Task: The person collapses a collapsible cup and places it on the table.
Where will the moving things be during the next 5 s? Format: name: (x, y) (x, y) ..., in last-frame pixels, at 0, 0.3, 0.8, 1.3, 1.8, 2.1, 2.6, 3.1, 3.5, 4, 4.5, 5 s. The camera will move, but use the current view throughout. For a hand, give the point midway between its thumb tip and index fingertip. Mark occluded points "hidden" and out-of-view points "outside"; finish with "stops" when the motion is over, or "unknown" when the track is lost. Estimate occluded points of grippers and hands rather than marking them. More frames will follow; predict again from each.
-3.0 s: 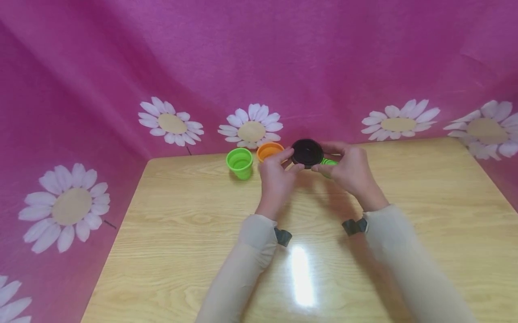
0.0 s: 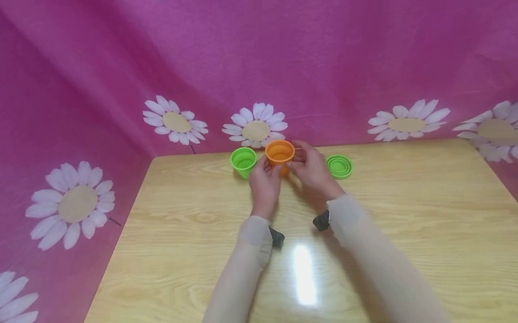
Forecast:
orange collapsible cup: (280, 155) (285, 157) (295, 165) (298, 168) (299, 175) (301, 179) (306, 178) (313, 169) (307, 169) (300, 161) stops
left hand: (278, 159) (281, 161) (290, 169) (292, 167) (292, 166) (294, 165) (297, 171) (302, 178) (301, 171) (296, 163) (300, 164) (304, 170)
right hand: (290, 154) (296, 158) (307, 167) (306, 168) (308, 167) (310, 165) (312, 166) (320, 161) (316, 158) (311, 174) (310, 170) (308, 168)

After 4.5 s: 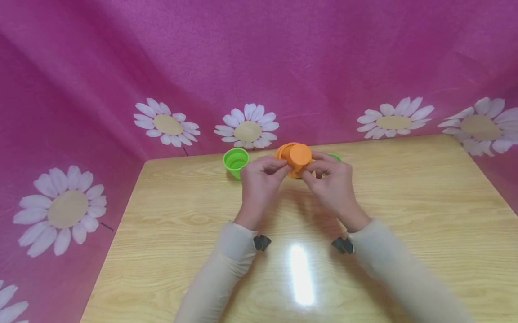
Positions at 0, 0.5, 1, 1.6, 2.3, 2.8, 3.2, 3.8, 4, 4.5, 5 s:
left hand: (291, 162) (295, 168) (292, 167) (282, 156) (282, 159) (283, 155) (289, 156) (288, 159) (285, 160) (281, 151) (280, 153)
right hand: (301, 168) (299, 166) (300, 165) (307, 151) (310, 159) (303, 153) (302, 157) (304, 159) (304, 160) (308, 151) (306, 151)

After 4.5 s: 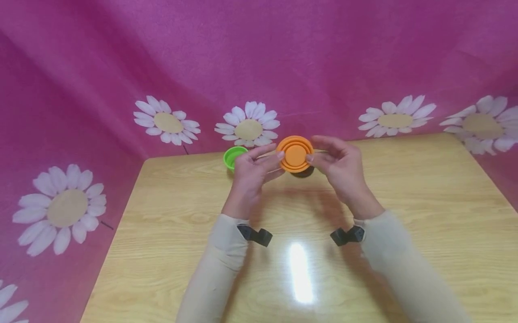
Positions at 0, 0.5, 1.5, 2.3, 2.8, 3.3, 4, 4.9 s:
orange collapsible cup: (295, 154) (295, 155) (290, 151) (287, 154) (284, 154) (281, 154) (272, 162) (270, 167)
left hand: (282, 149) (282, 152) (280, 151) (282, 152) (281, 154) (278, 157) (272, 165) (273, 170)
right hand: (310, 149) (308, 149) (305, 147) (303, 152) (297, 154) (292, 156) (283, 164) (279, 168)

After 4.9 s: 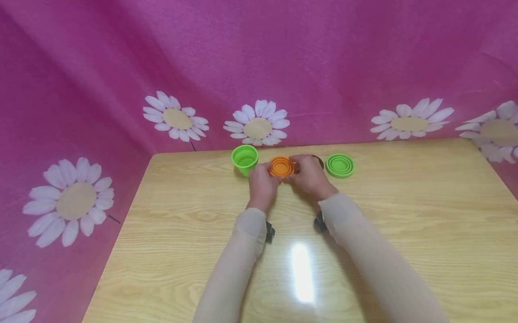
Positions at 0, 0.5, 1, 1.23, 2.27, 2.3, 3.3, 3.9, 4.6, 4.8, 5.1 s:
green collapsible cup: (244, 159) (244, 159) (244, 159) (244, 159) (246, 159) (246, 159) (290, 172) (312, 177) (315, 179) (313, 186) (315, 193)
left hand: (280, 170) (280, 173) (267, 182) (249, 178) (247, 160) (247, 160) (284, 171) (305, 178) stops
right hand: (287, 168) (288, 170) (280, 163) (274, 162) (257, 157) (257, 157) (302, 167) (324, 172) stops

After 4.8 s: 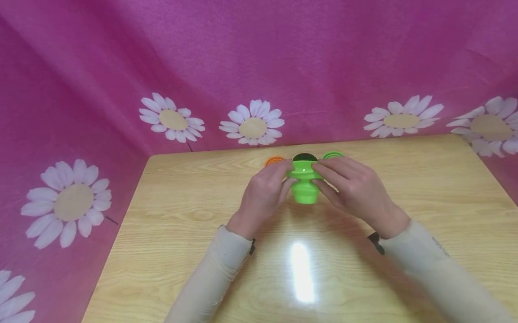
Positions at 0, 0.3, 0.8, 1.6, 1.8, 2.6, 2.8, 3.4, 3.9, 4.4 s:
green collapsible cup: (304, 181) (306, 188) (317, 174) (302, 168) (299, 163) (307, 164) (304, 164) (301, 165) (304, 167) (300, 165)
left hand: (297, 171) (298, 173) (302, 182) (295, 166) (291, 164) (299, 166) (299, 166) (291, 164) (293, 167) (289, 165)
right hand: (314, 172) (315, 172) (324, 168) (319, 164) (314, 173) (309, 171) (310, 170) (316, 160) (318, 163) (318, 164)

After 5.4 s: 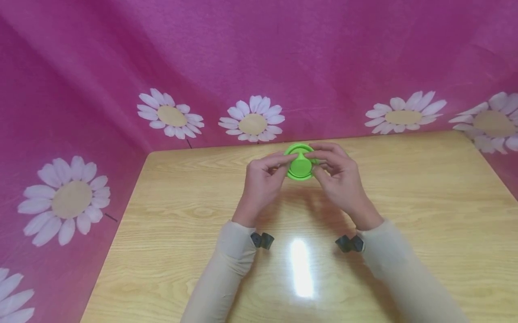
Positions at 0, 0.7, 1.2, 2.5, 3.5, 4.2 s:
green collapsible cup: (300, 162) (301, 162) (299, 160) (281, 152) (252, 155) (246, 164)
left hand: (296, 158) (295, 159) (287, 153) (272, 153) (248, 159) (244, 167)
right hand: (310, 162) (313, 159) (312, 155) (292, 150) (260, 157) (252, 167)

